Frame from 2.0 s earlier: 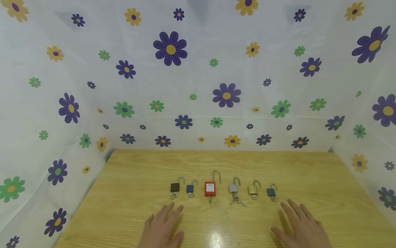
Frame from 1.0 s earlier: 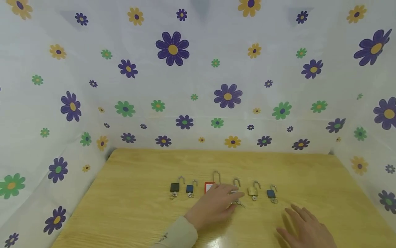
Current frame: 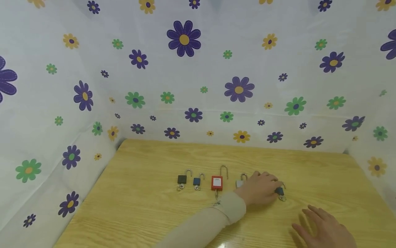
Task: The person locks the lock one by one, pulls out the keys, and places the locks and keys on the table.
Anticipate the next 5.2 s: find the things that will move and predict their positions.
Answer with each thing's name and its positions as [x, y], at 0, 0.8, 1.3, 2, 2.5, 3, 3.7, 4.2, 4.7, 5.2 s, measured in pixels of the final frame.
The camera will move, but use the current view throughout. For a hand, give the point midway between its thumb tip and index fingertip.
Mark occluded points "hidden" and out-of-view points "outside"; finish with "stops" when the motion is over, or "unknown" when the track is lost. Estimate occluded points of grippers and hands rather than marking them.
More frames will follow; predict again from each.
small blue padlock: [280, 191] [281, 191] [280, 195] [271, 193] [264, 192] [251, 194] [247, 197] [248, 199] [252, 203] [250, 203]
blue padlock's key with ring: [282, 198] [282, 198] [281, 202] [270, 202] [261, 202] [251, 204] [245, 208] [245, 210] [249, 214] [248, 214]
left hand: [269, 185] [265, 189] [265, 192] [270, 193] [257, 187] [244, 190] [241, 195] [241, 196] [243, 200] [241, 198]
right hand: [284, 211] [283, 211] [284, 210] [285, 210] [281, 206] [277, 202] [258, 197] [251, 193] [249, 193] [242, 192]

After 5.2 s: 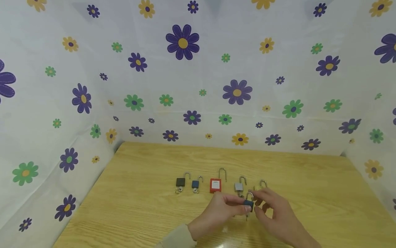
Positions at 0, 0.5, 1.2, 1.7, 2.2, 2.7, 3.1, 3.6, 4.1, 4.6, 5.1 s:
small blue padlock: [249, 205] [250, 208] [250, 210] [251, 211] [249, 211] [248, 211] [246, 211] [243, 202] [241, 197] [241, 197] [244, 198]
blue padlock's key with ring: [247, 216] [249, 219] [248, 219] [248, 220] [247, 220] [246, 220] [244, 220] [242, 212] [244, 206] stops
left hand: [240, 200] [241, 202] [241, 201] [241, 203] [240, 203] [239, 204] [237, 203] [235, 196] [233, 189] stops
right hand: [240, 194] [240, 194] [240, 200] [240, 203] [240, 203] [237, 204] [236, 204] [238, 198] [235, 201] stops

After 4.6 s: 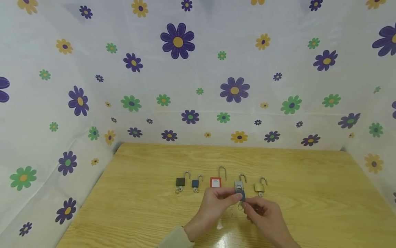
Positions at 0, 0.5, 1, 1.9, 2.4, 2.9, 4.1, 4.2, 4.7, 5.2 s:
blue padlock's key with ring: [242, 205] [244, 207] [245, 207] [263, 203] [282, 199] [281, 198] [282, 202] stops
left hand: [233, 188] [235, 189] [234, 187] [226, 186] [227, 189] stops
right hand: [233, 199] [235, 200] [236, 201] [255, 198] [272, 196] [272, 194] [272, 200] stops

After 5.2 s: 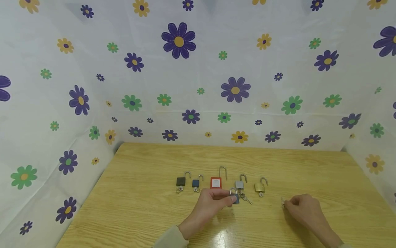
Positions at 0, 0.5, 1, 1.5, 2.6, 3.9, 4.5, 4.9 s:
small blue padlock: [235, 198] [249, 196] [270, 190] [276, 188] [281, 189] stops
left hand: [228, 191] [240, 190] [260, 186] [267, 184] [264, 184] [252, 188] stops
right hand: [274, 199] [280, 197] [282, 195] [283, 195] [281, 195] stops

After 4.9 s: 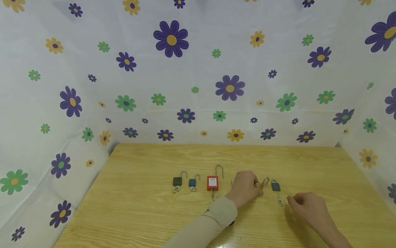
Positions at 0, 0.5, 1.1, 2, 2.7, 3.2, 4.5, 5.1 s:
brass padlock: [259, 186] [258, 188] [251, 179] [255, 191] [254, 193] stops
brass padlock's silver key: hidden hidden [254, 188] [254, 198] [253, 201] [253, 203] hidden hidden
left hand: [250, 188] [248, 186] [244, 177] [247, 190] [246, 192] [246, 191] stops
right hand: [277, 195] [275, 194] [272, 189] [253, 175] [246, 178] [245, 180] [246, 184] [248, 185]

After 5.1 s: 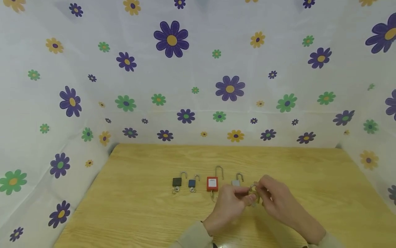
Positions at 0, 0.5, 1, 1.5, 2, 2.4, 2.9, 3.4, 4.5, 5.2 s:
brass padlock: [254, 196] [254, 190] [249, 187] [248, 183] [247, 184] [248, 184] [244, 180] [238, 179] [238, 183] [240, 184]
brass padlock's silver key: hidden [253, 199] [250, 197] [251, 192] [250, 193] [250, 193] [250, 197] [254, 199] [259, 199] [259, 202]
left hand: [246, 189] [245, 186] [243, 182] [242, 177] [241, 179] [241, 179] [236, 173] [231, 172] [232, 176] [234, 178]
right hand: [248, 186] [246, 179] [245, 179] [242, 188] [238, 191] [239, 190] [238, 194] [245, 195] [254, 199] [254, 200]

